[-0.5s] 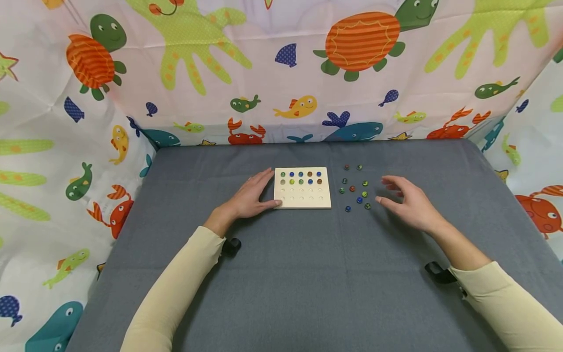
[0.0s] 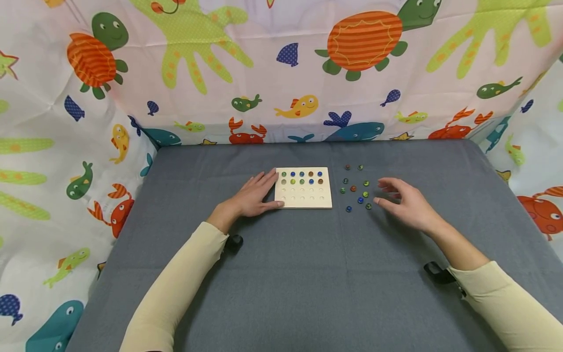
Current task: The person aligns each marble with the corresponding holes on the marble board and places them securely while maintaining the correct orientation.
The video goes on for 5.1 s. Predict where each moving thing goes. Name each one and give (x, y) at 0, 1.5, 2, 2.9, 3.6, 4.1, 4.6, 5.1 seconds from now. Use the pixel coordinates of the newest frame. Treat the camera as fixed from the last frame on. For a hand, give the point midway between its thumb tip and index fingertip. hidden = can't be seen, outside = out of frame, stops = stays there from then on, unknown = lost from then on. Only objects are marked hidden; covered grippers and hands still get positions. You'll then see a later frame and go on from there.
green glass marble: (369, 206) (369, 206) (369, 206) (367, 206) (364, 202) (359, 199) (352, 193) (343, 185)
right hand: (377, 190) (371, 203) (370, 205) (368, 206) (364, 204) (358, 200) (351, 195) (342, 189)

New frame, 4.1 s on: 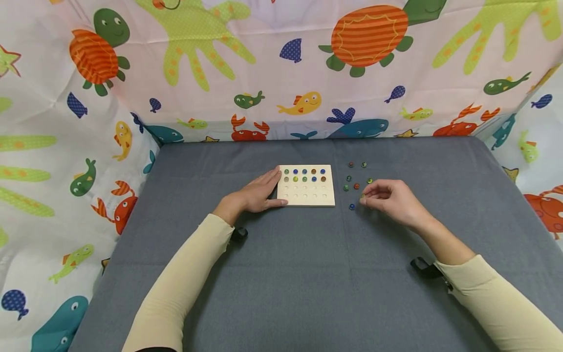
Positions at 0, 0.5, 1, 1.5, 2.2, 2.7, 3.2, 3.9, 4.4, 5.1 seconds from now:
green glass marble: (362, 197) (355, 190) (346, 183) (334, 180) (321, 179) (316, 178) (312, 178) (308, 179) (301, 178) (292, 179)
right hand: (362, 198) (354, 192) (346, 186) (335, 184) (322, 182) (317, 181) (312, 181) (308, 180) (303, 180) (293, 181)

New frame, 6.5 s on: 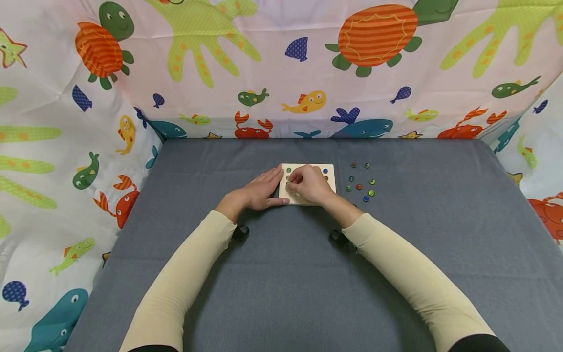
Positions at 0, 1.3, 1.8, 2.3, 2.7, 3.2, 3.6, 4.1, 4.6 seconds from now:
right hand: (290, 184) (290, 185) (292, 190) (299, 192) (303, 193) (309, 195) (315, 196) (325, 199) (337, 201)

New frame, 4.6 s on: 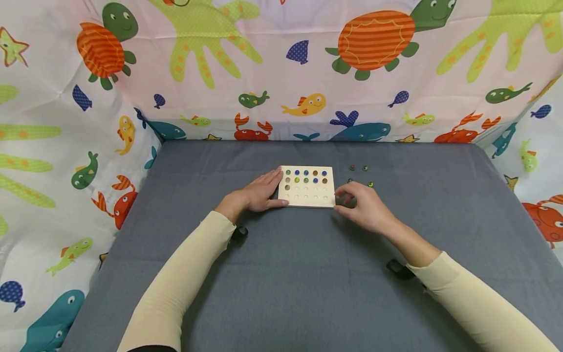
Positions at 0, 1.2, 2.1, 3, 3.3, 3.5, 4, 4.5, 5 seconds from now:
blue glass marble: (353, 208) (353, 208) (353, 208) (353, 208) (353, 207) (353, 207) (352, 207) (346, 200) (339, 194)
right hand: (336, 202) (351, 200) (356, 208) (355, 209) (354, 209) (353, 209) (353, 209) (347, 202) (339, 196)

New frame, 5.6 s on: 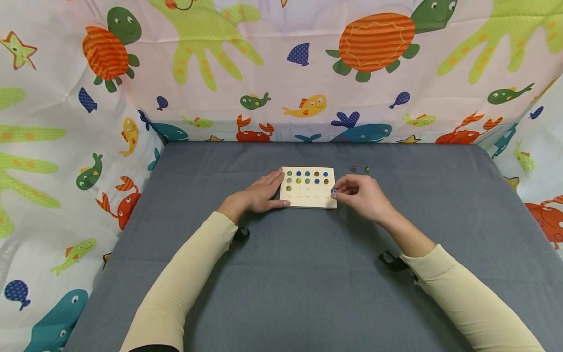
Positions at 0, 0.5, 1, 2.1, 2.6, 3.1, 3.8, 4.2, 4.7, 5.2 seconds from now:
blue glass marble: (334, 191) (328, 187) (322, 184) (310, 181) (306, 181) (302, 183) (299, 186) stops
right hand: (334, 192) (328, 189) (321, 185) (310, 182) (307, 182) (303, 184) (301, 186) stops

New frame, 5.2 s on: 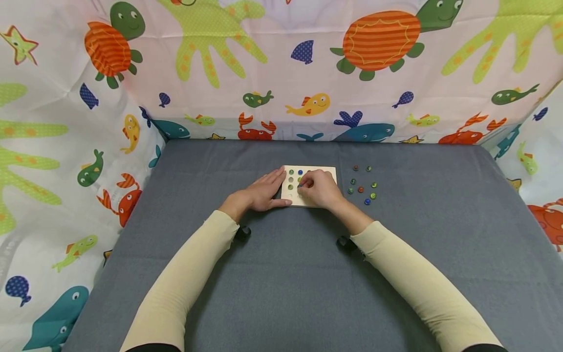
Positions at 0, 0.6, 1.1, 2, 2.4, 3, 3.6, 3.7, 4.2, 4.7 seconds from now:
right hand: (301, 187) (302, 187) (302, 188) (313, 198) (327, 200) (339, 206) (360, 207) (363, 206) (368, 204) (368, 203)

